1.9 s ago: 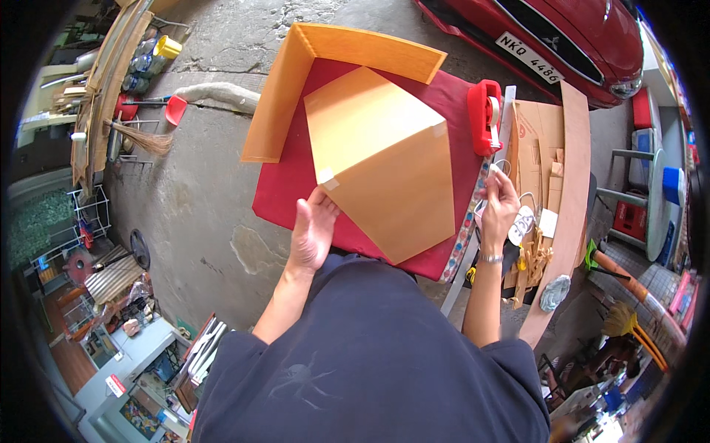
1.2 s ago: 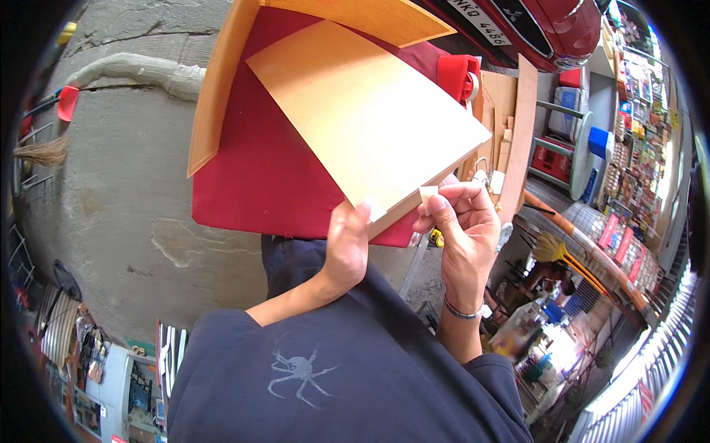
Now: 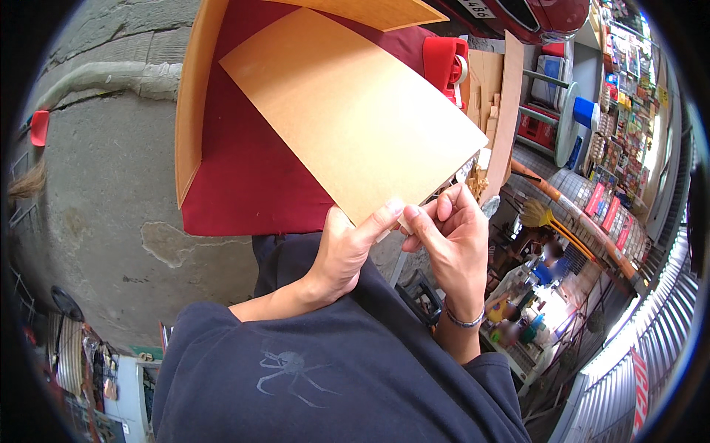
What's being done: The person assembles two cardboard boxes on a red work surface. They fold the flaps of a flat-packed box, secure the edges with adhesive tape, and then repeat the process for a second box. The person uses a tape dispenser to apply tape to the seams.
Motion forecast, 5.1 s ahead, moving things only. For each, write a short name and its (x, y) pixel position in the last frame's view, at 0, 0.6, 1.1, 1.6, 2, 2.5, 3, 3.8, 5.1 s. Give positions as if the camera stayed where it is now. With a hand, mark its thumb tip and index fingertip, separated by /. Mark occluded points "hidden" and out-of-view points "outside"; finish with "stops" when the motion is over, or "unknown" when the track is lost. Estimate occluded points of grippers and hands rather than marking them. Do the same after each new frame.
folded cardboard box section with taped seam: (353, 119) (353, 117) (352, 117) (356, 119) (366, 121) (364, 125) (363, 126) (363, 127) (372, 131)
short strip of tape: (403, 219) (401, 221) (400, 223) (401, 218) (395, 214) (392, 211) (391, 211) (390, 210) (377, 203)
left hand: (393, 205)/(397, 191) (393, 207)/(396, 190) (393, 206)/(394, 190) (394, 205)/(398, 205) (389, 216)/(392, 199) (390, 228)/(395, 221) (390, 224)/(395, 226) (388, 226)/(396, 223) (378, 228)/(386, 212)
right hand: (413, 205)/(440, 214) (411, 209)/(436, 218) (411, 209)/(430, 216) (408, 223)/(401, 235) (401, 223)/(394, 233) (403, 222)/(397, 233) (402, 221)/(397, 237) (399, 217)/(391, 230) (393, 204)/(387, 221)

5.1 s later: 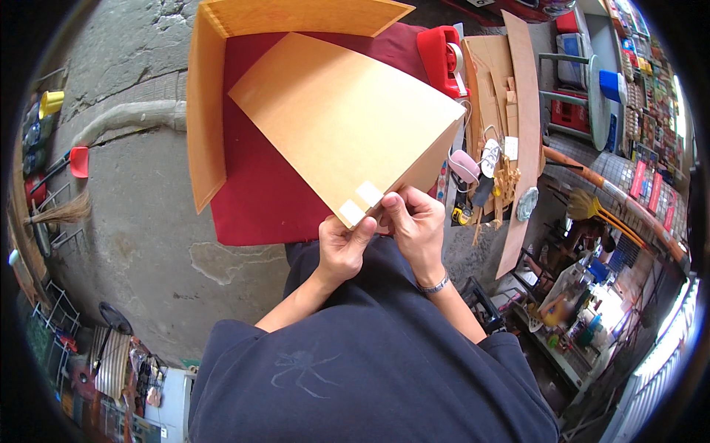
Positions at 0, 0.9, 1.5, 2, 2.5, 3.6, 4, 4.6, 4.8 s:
folded cardboard box section with taped seam: (353, 127) (342, 128) (364, 134) (379, 148) (377, 148) (340, 120) stops
short strip of tape: (371, 195) (361, 192) (356, 190) (332, 191) (335, 188) (390, 203) (393, 205) (386, 206) (387, 205)
short strip of tape: hidden hidden hidden hidden (466, 107) (401, 178) (399, 179) (409, 189) (399, 183)
left hand: (370, 218)/(380, 203) (371, 223)/(378, 209) (370, 236)/(364, 193) (358, 241)/(341, 195) (365, 217)/(342, 177) (401, 222)/(408, 193) (403, 223)/(411, 195) (399, 222)/(400, 191) (400, 218)/(402, 194)
right hand: (385, 194)/(386, 213) (357, 231)/(363, 187) (478, 112)/(476, 108) (455, 82)/(449, 83) (466, 114)/(465, 111) (405, 167)/(435, 163) (404, 170)/(433, 167) (385, 177)/(427, 197) (399, 169)/(419, 199)

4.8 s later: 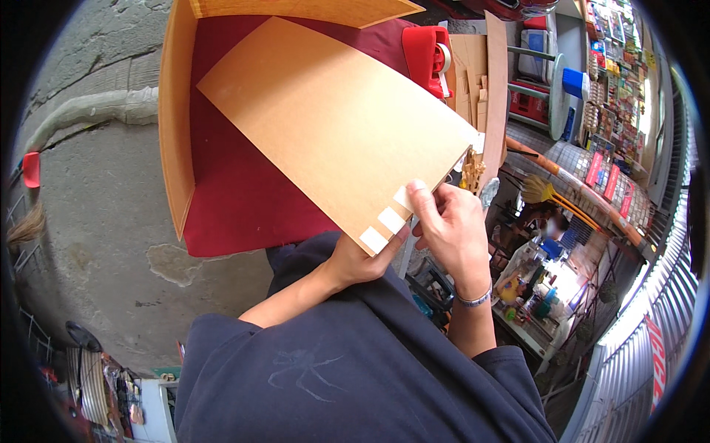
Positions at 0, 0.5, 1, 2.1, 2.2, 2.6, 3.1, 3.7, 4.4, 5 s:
folded cardboard box section with taped seam: (339, 131) (346, 133) (354, 132) (355, 134) (355, 134) (356, 136) (359, 138) (371, 141) (375, 154) (357, 145)
short strip of tape: (392, 220) (391, 219) (384, 216) (382, 213) (381, 213) (375, 213) (368, 210) (350, 209) (331, 205) (367, 214)
short strip of tape: (405, 198) (410, 200) (404, 197) (399, 193) (398, 192) (391, 192) (384, 190) (365, 188) (344, 183) (384, 193)
left hand: (403, 231)/(406, 208) (406, 223)/(406, 211) (403, 214)/(399, 205) (398, 214)/(396, 205) (397, 214)/(395, 205) (393, 217)/(390, 206) (385, 219)/(385, 206) (367, 250)/(334, 205) (369, 262)/(330, 215) (389, 249)/(389, 210)
right hand: (409, 187)/(421, 213) (426, 208)/(419, 222) (418, 205)/(411, 221) (413, 200)/(402, 216) (408, 200)/(401, 220) (405, 197)/(398, 216) (390, 202)/(391, 213) (454, 96)/(448, 95) (436, 99)/(437, 100) (449, 187)/(472, 181)

